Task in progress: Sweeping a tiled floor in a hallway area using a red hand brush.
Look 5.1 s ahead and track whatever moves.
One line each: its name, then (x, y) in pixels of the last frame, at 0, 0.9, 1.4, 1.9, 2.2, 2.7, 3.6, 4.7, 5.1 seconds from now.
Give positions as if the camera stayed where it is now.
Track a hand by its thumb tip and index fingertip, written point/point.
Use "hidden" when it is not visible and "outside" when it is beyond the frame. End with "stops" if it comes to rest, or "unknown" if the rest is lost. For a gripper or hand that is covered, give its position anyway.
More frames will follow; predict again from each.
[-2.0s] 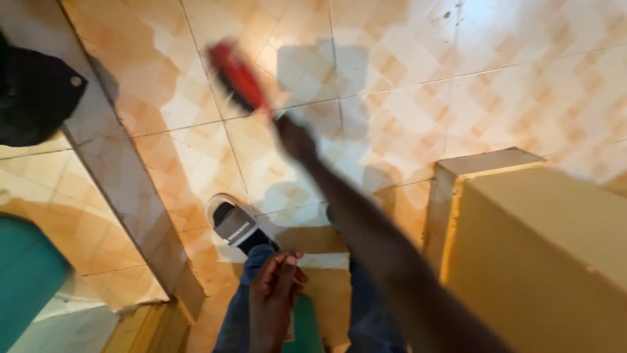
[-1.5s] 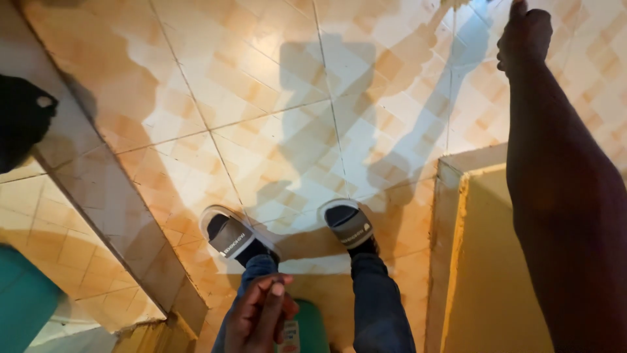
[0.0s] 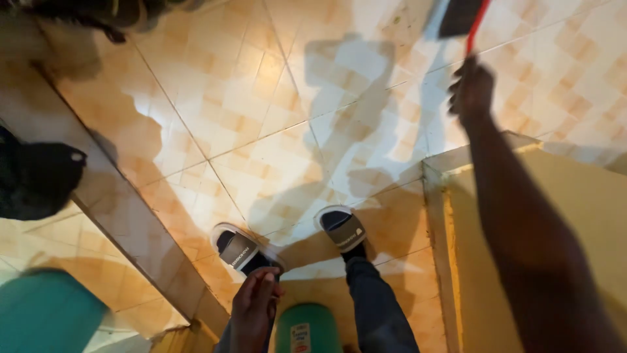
red hand brush: (466, 16) outside outside outside outside outside (478, 14) outside (353, 29)
left hand: (269, 277)/(276, 271) (362, 61)/(356, 55) outside outside outside outside outside outside (338, 3)/outside
right hand: (470, 56)/(455, 76) (414, 56)/(402, 53) (463, 19)/(458, 12) (448, 56)/(443, 46) (446, 55)/(442, 46) (458, 53)/(463, 45) (455, 71)/(465, 59) outside (404, 59)/(404, 55)

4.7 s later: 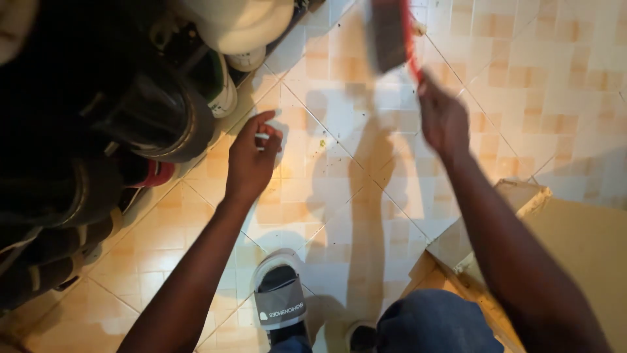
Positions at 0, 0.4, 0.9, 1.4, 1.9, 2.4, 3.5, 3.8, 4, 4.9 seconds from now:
red hand brush: (393, 34) (295, 166) (268, 194) (355, 31) (373, 120) (230, 262) (388, 110) outside outside outside
left hand: (279, 133)/(275, 112) (256, 175)/(259, 164) (230, 193)/(233, 181) (248, 195)/(255, 188) (223, 303)/(232, 285) outside outside outside outside outside
right hand: (414, 91)/(412, 81) (357, 173)/(357, 165) (323, 186)/(322, 175) (416, 82)/(412, 79) (420, 160)/(423, 165) (298, 267)/(291, 253) (420, 159)/(423, 162) outside outside outside

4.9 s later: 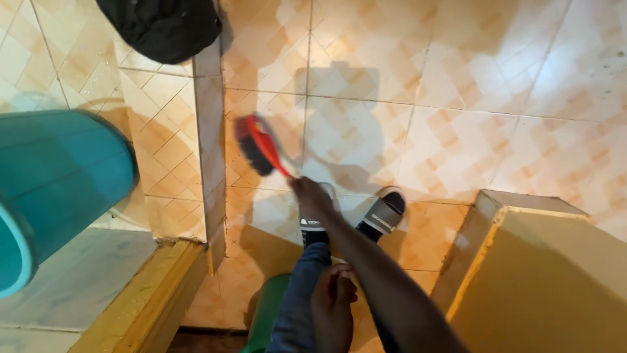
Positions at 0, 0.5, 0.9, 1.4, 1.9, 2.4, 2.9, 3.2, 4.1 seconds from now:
red hand brush: (260, 146) (439, 96) (252, 150) (517, 104) (476, 264) (436, 311) outside (226, 330) (210, 289)
left hand: (346, 274)/(350, 268) (336, 265)/(335, 261) (326, 261)/(328, 254) (339, 274)/(344, 272) (345, 306)/(347, 297) (462, 307)/(451, 309) (582, 101)/(544, 106) (494, 205)/(459, 195) (394, 254)/(369, 239)
right hand: (297, 180)/(302, 185) (434, 141)/(434, 153) (291, 183)/(299, 188) (514, 154)/(515, 171) (456, 320)/(439, 323) (415, 350)/(389, 338) outside (154, 336)/(143, 307) (162, 277)/(150, 252)

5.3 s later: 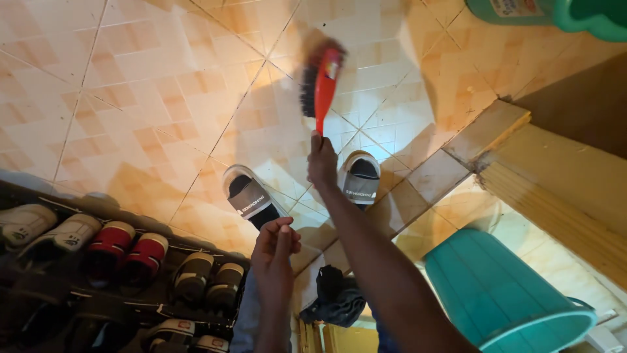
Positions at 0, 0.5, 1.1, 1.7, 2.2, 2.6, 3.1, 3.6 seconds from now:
red hand brush: (322, 81) (345, 133) (410, 146) (354, 127) (483, 106) (304, 39) (341, 5) hidden
left hand: (283, 228)/(288, 222) (269, 222)/(277, 217) (269, 215)/(278, 211) (271, 216)/(279, 212) (273, 211)/(281, 207) (274, 203)/(281, 200) (268, 202)/(274, 197) (254, 193)/(262, 189)
right hand: (322, 136)/(319, 150) (333, 173)/(326, 184) (392, 174)/(381, 189) (351, 170)/(347, 187) (459, 137)/(462, 145) (329, 98)/(334, 109) (354, 67)/(362, 74) outside

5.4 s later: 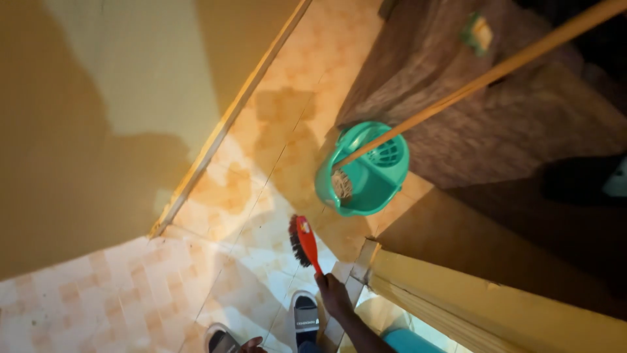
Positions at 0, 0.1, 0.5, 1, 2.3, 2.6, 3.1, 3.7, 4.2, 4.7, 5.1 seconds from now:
red hand brush: (304, 241) (299, 242) (292, 217) (308, 162) hidden (245, 147) (285, 143) (307, 147) (245, 171) (207, 206) (273, 184)
right hand: (316, 273)/(323, 282) (315, 278)/(321, 288) (297, 258)/(300, 267) (305, 189)/(309, 200) (288, 108)/(288, 100) (270, 161)/(273, 156) (290, 168)/(293, 166) (306, 169)/(310, 174) (268, 194)/(272, 196) (235, 229)/(235, 221) (277, 228)/(276, 218)

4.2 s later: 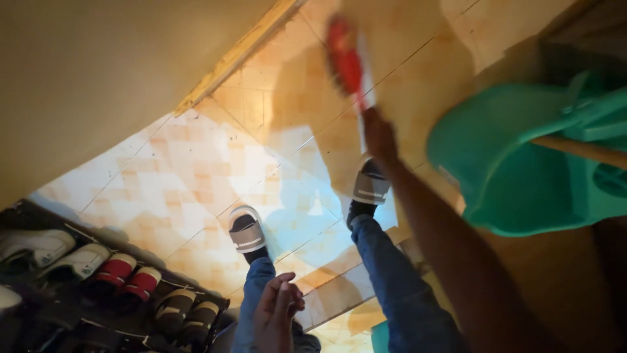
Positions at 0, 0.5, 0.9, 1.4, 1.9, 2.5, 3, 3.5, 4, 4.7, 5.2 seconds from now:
red hand brush: (346, 57) (269, 87) (378, 99) (231, 151) (429, 124) (368, 172) (362, 178) (349, 155) (263, 141) (277, 84) (324, 140)
left hand: (284, 285)/(291, 279) (271, 282)/(280, 276) (267, 280)/(276, 275) (254, 280)/(263, 275) (273, 286)/(282, 282) (281, 284)/(288, 281) (278, 286)/(286, 282) (279, 287)/(287, 284) (280, 287)/(288, 282) (273, 287)/(282, 283) (272, 291)/(280, 286)
right hand: (364, 113)/(367, 116) (296, 137)/(301, 128) (350, 162)/(356, 148) (261, 186)/(270, 188) (416, 154)/(414, 164) (353, 204)/(347, 216) (351, 208)/(341, 220) (331, 205)/(334, 204) (282, 184)/(286, 191) (288, 127)/(294, 124) (316, 189)/(318, 188)

